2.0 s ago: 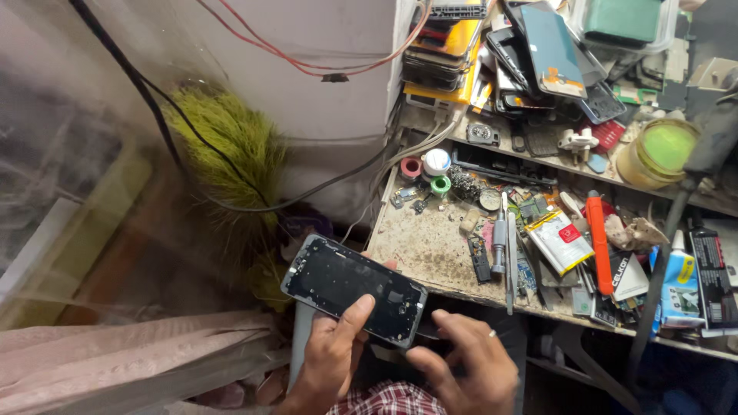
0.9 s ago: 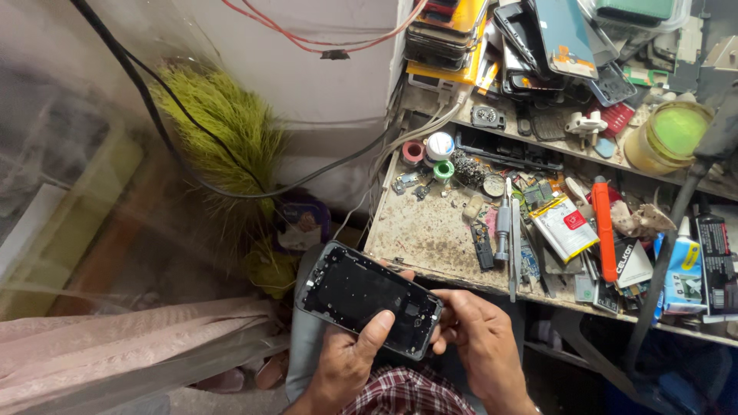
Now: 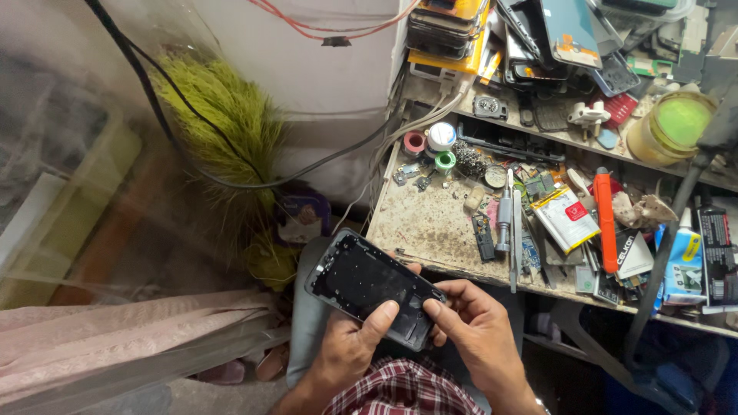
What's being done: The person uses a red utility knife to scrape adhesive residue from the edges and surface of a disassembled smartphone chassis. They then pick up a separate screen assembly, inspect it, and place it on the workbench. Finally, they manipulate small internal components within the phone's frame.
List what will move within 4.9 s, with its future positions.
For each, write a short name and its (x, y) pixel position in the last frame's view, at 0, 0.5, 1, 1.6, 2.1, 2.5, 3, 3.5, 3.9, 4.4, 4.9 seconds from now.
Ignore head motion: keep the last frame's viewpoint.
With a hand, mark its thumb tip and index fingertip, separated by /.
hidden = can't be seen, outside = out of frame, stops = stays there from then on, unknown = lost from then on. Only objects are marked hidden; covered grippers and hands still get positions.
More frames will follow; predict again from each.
black disassembled smartphone chassis: (376, 288) (375, 294) (381, 296) (398, 279) (368, 269) (375, 268) (380, 267) (383, 267) (390, 263) (374, 285) (372, 300)
left hand: (392, 305)/(403, 275) (387, 304)/(404, 287) (378, 295)/(391, 295) (380, 303)/(363, 241) (363, 259)/(378, 214) (373, 257)/(387, 211) (375, 251)/(394, 219) (374, 249)/(399, 218) (380, 252)/(407, 222) (403, 299)/(413, 294) (406, 312)/(405, 301)
right hand: (430, 306)/(427, 293) (429, 314)/(419, 314) (431, 316)/(423, 318) (425, 323)/(435, 310) (400, 353)/(436, 307) (400, 337)/(398, 309) (396, 328)/(411, 300) (397, 336)/(400, 309) (425, 326)/(423, 295) (433, 318)/(428, 302) (430, 315)/(428, 306)

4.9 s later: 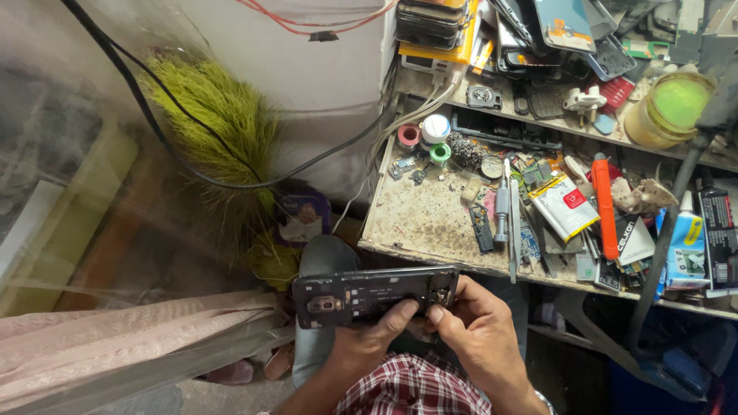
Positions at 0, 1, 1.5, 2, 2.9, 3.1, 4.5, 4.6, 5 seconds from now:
black disassembled smartphone chassis: (375, 296) (358, 309) (378, 324) (377, 328) (356, 305) (358, 306) (403, 328) stops
left hand: (409, 307)/(407, 296) (400, 295)/(398, 283) (410, 299)/(407, 283) (409, 302)/(407, 284) (398, 299)/(400, 283) (401, 300)/(401, 286) (397, 288)/(405, 289) (400, 288)/(402, 293) (404, 297)/(399, 294)
right hand: (434, 309)/(431, 300) (411, 295)/(420, 283) (417, 298)/(426, 287) (415, 303)/(426, 294) (420, 299)/(420, 286) (420, 297)/(419, 291) (430, 297)/(432, 272) (427, 297)/(426, 276) (425, 296)/(430, 281)

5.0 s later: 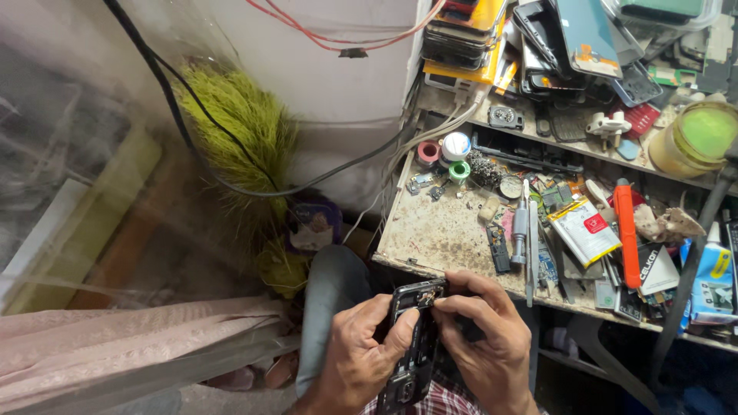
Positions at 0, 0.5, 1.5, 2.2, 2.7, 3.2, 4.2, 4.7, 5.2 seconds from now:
right hand: (437, 312)/(442, 297) (437, 316)/(453, 280) (432, 318)/(430, 312) (432, 314)/(429, 310) (428, 318)/(421, 309) (435, 320)/(431, 308) (431, 324)/(426, 309) stops

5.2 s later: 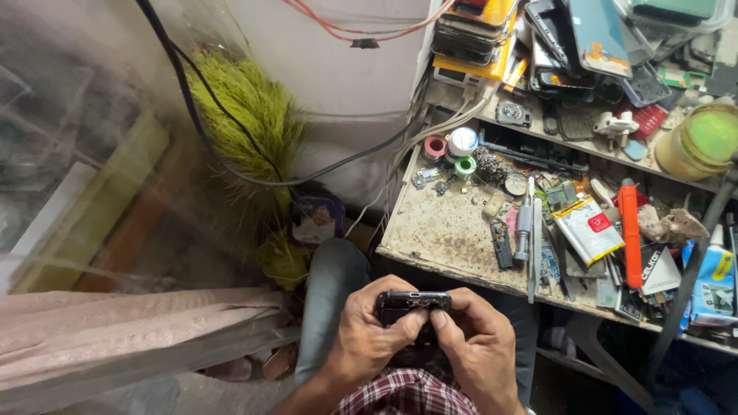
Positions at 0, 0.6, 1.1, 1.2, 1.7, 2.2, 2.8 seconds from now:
left hand: (423, 313)/(421, 307) (421, 307)/(420, 293) stops
right hand: (434, 315)/(432, 308) (442, 305)/(432, 297) stops

